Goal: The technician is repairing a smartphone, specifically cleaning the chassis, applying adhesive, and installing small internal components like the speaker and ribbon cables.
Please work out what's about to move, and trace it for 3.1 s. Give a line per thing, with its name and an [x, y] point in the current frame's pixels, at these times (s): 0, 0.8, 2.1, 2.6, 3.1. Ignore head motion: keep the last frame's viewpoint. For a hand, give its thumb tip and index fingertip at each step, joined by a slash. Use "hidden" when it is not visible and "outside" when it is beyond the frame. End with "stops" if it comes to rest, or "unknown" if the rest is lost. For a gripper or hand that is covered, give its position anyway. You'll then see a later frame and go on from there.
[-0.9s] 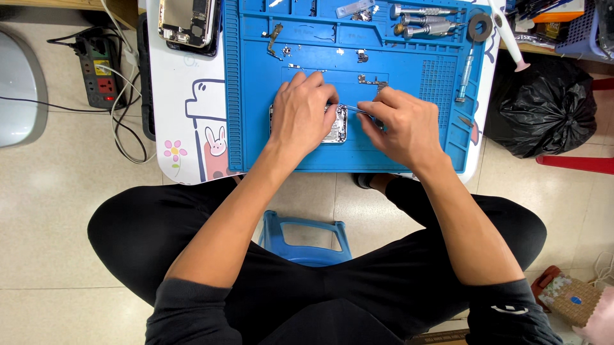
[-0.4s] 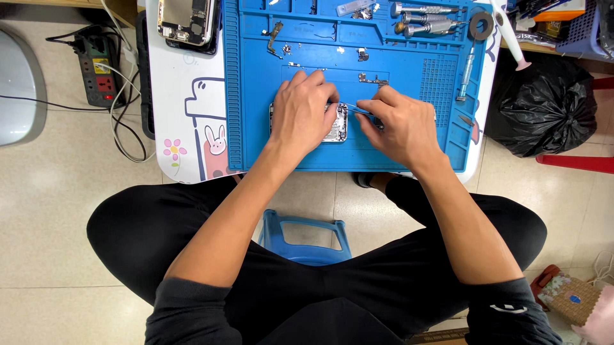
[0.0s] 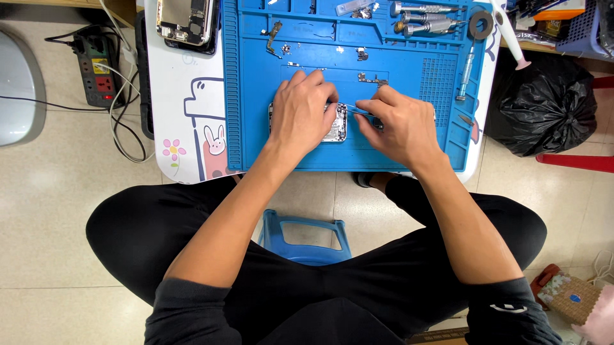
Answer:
metal tweezers: [366, 113] [366, 113] [365, 111] [476, 81] [467, 131]
left hand: [331, 105]/[332, 105] [331, 105]/[332, 104] [328, 107]/[332, 101] [317, 99]/[316, 101] [319, 95]/[320, 97]
right hand: [357, 113]/[359, 107] [357, 111]/[360, 107] [357, 110]/[359, 106] [463, 79]/[468, 72] [456, 131]/[469, 127]

